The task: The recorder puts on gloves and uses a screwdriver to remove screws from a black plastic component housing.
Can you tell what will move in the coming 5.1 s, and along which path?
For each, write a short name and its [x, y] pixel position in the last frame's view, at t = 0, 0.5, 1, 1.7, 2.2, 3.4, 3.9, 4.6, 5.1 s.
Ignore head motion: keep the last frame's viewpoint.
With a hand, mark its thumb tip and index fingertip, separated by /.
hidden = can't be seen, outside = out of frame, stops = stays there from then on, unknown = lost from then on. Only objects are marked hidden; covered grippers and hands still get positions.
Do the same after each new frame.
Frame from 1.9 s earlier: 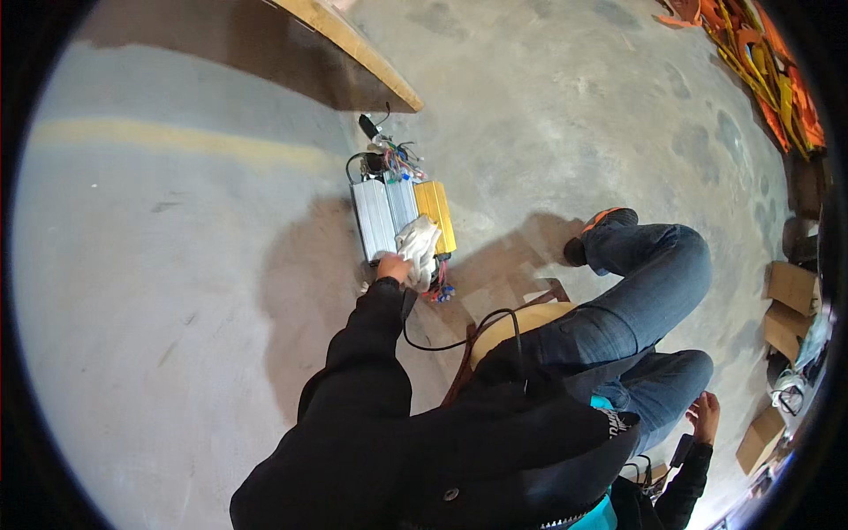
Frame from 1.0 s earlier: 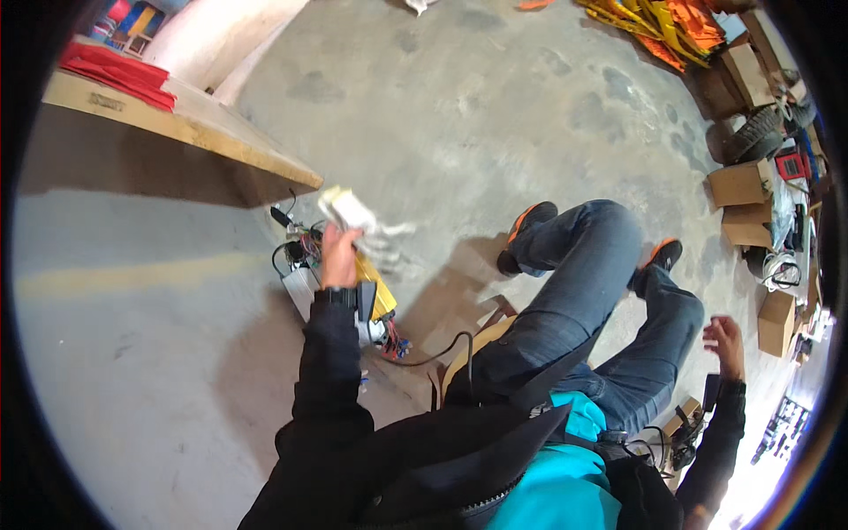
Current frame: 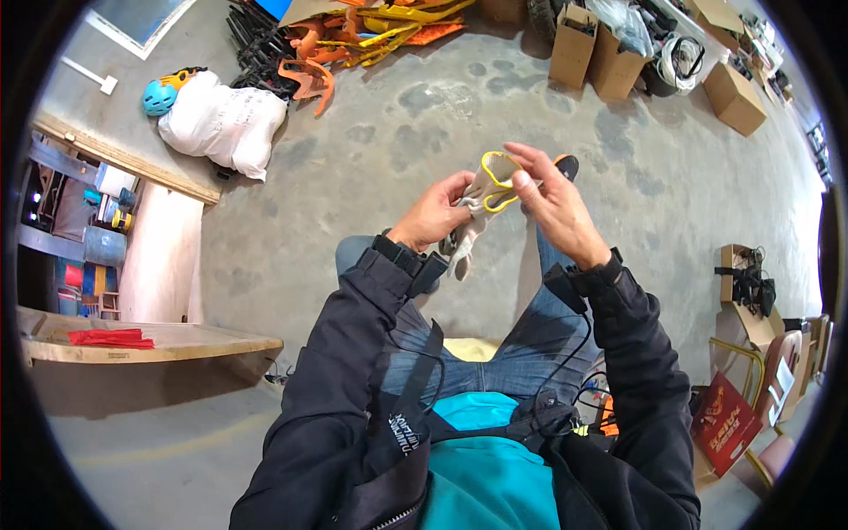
white knit glove with yellow cuff: [480, 196] [479, 220] [502, 221] [490, 232] [490, 236] [505, 228] [496, 244] [491, 224] [503, 224]
white knit glove with yellow cuff: [477, 223] [477, 241] [489, 243] [504, 246] [508, 247] [497, 265] [496, 288] [514, 269] [522, 267]
left hand: [479, 210]/[490, 187] [472, 234]/[486, 213] [504, 228]/[503, 205] [488, 225]/[488, 221] [489, 232]/[495, 227] [491, 238]/[499, 234] [494, 255]/[497, 242] [484, 209]/[501, 213] [503, 242]/[504, 233]
right hand: [511, 176]/[506, 151] [489, 239]/[491, 209] [520, 210]/[519, 210] [522, 211]/[510, 223] [524, 214]/[514, 222] [521, 235]/[513, 220] [508, 249]/[509, 230] [503, 220]/[507, 238] [510, 236]/[516, 238]

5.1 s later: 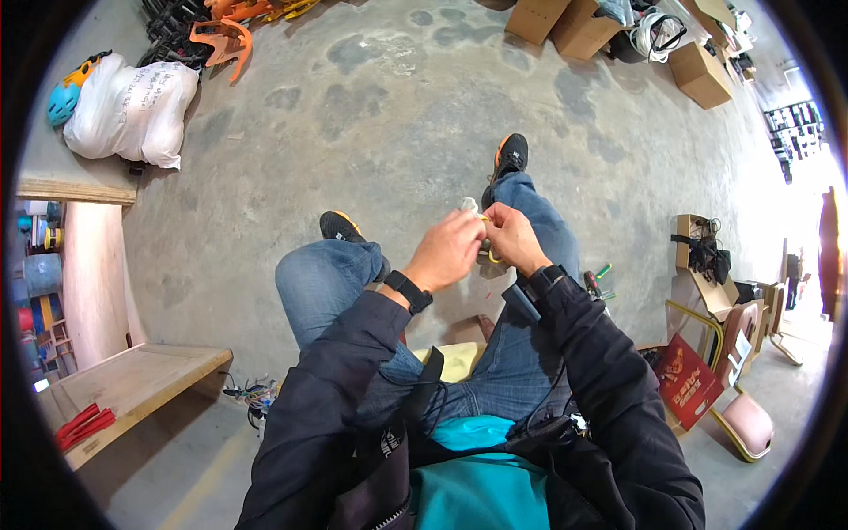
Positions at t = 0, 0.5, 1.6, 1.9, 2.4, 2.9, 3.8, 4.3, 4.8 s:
white knit glove with yellow cuff: [470, 212] [467, 219] [431, 174] [439, 187] [436, 177] [399, 140] outside outside [389, 57]
white knit glove with yellow cuff: [492, 257] [487, 267] [464, 246] [471, 256] [473, 269] [457, 291] [496, 338] [479, 333] [434, 331]
left hand: [474, 238]/[477, 227] [455, 234]/[463, 229] [433, 169]/[448, 164] [447, 169]/[471, 180] [428, 140]/[457, 138] [392, 92]/[392, 82] outside outside [420, 54]/[400, 20]
right hand: [478, 225]/[483, 224] [465, 237]/[475, 237] [436, 211]/[439, 210] [436, 226]/[438, 224] [426, 236]/[429, 233] [427, 210]/[412, 222] [463, 268]/[427, 235] [418, 307]/[405, 242] [362, 244]/[369, 208]

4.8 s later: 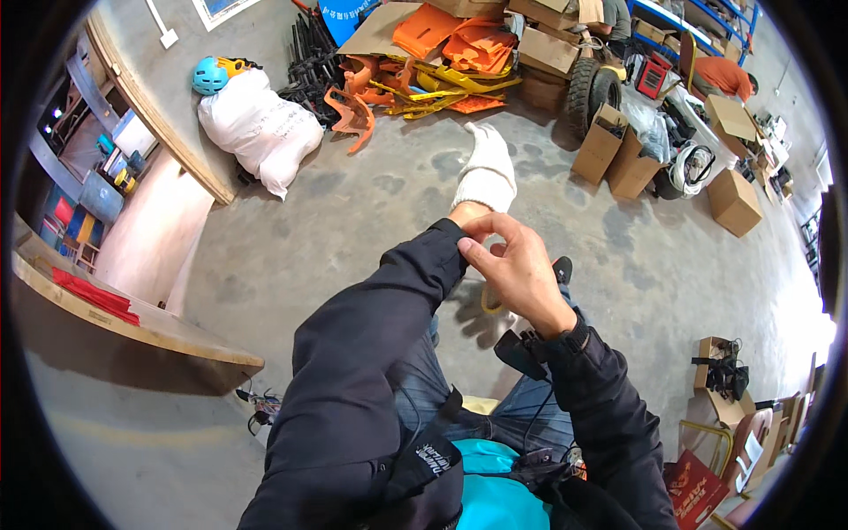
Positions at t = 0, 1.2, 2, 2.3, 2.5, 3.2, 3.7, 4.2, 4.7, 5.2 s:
white knit glove with yellow cuff: [486, 170] [474, 197] [461, 247] [476, 256] [471, 260] [500, 298] [505, 339] [509, 382] [512, 429] [512, 461]
white knit glove with yellow cuff: [485, 313] [493, 346] [510, 335] [516, 332] [517, 342] hidden hidden hidden hidden hidden
left hand: [505, 172]/[496, 148] [498, 165]/[488, 144] [486, 216]/[476, 209] [480, 206]/[496, 215] [497, 237]/[484, 208] [504, 325]/[508, 318] [511, 343]/[518, 334] [517, 362]/[528, 352] [522, 391]/[538, 380] [512, 452]/[522, 444]
right hand: [464, 244]/[468, 234] [482, 269]/[463, 282] [475, 301]/[474, 293] [480, 300]/[480, 292] [483, 317]/[479, 310] [465, 333]/[462, 327] [470, 320]/[470, 315] [472, 341]/[476, 338] [479, 356]/[472, 346] [479, 394]/[469, 383]

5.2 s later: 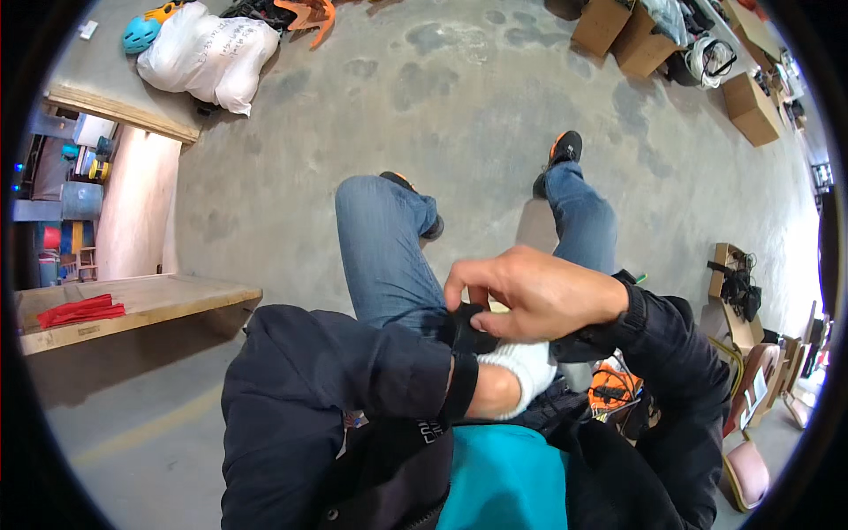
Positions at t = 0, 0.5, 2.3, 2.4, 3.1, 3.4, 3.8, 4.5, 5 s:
white knit glove with yellow cuff: [527, 367] [519, 455] [539, 448] [540, 448] [554, 415] [557, 411] [553, 413] [550, 412] [459, 169]
left hand: [527, 357]/[536, 348] [469, 439]/[480, 431] [505, 433]/[520, 418] [508, 436]/[523, 421] [534, 401]/[551, 381] [540, 398]/[557, 376] [550, 415]/[569, 391] [524, 371]/[550, 342] [470, 114]/[481, 121]
right hand: [481, 324]/[468, 309] [474, 421]/[444, 394] [483, 389]/[483, 368] [484, 390]/[480, 371] [492, 357]/[486, 345] [489, 363]/[483, 350] [480, 340]/[485, 327] [496, 393]/[483, 370] [510, 282]/[516, 250]

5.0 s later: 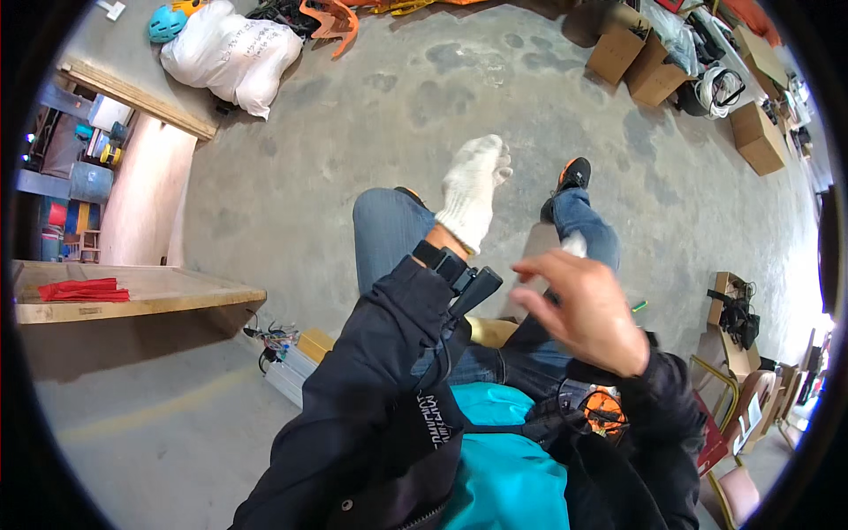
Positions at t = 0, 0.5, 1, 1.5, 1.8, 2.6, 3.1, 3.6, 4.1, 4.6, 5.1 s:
white knit glove with yellow cuff: [473, 188] [472, 184] [469, 216] [522, 277] [516, 282] [466, 243] [466, 239] [445, 227] [448, 228] [450, 227] [474, 231]
white knit glove with yellow cuff: [572, 248] [501, 326] [558, 206] [545, 195] [602, 217] [549, 217] [514, 219] [483, 192] [488, 195] [490, 195] [526, 208]
left hand: [487, 136]/[497, 143] [500, 146]/[494, 137] [506, 187]/[516, 183] [580, 264]/[571, 249] [571, 274]/[566, 271] [518, 224]/[510, 219] [511, 208]/[516, 197] [479, 193]/[484, 186] [484, 197]/[488, 190] [484, 196]/[489, 188] [510, 214]/[516, 196]
right hand: [518, 297]/[525, 267] [453, 290]/[454, 270] [592, 148]/[574, 157] [593, 143]/[579, 153] [546, 158]/[556, 160] [595, 159]/[580, 166] [639, 290]/[622, 284] unknown

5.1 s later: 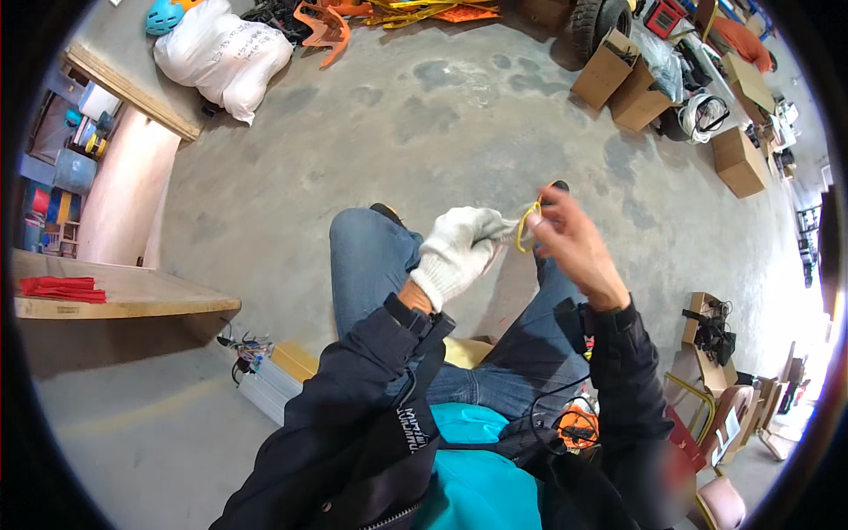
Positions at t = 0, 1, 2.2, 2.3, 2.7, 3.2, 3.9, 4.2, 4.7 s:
white knit glove with yellow cuff: [457, 252] [458, 233] [570, 256] [576, 256] [613, 226] [611, 219] [638, 261] [482, 154] [456, 215]
white knit glove with yellow cuff: [510, 232] [511, 238] [628, 197] [630, 203] [636, 198] [640, 228] [614, 273] [574, 423] [520, 433]
left hand: [494, 236]/[501, 219] [507, 210]/[509, 221] [609, 258]/[602, 252] [613, 258]/[607, 252] [637, 228]/[648, 217] [630, 227]/[643, 222] [643, 284]/[656, 261] [530, 161]/[535, 151] [489, 214]/[492, 208]
right hand: [531, 212]/[537, 192] [522, 219]/[531, 203] [617, 184]/[609, 165] [604, 195]/[596, 175] [605, 170]/[594, 167] [606, 199]/[623, 189] [612, 252]/[629, 238] [571, 418]/[575, 418] [521, 421]/[514, 427]

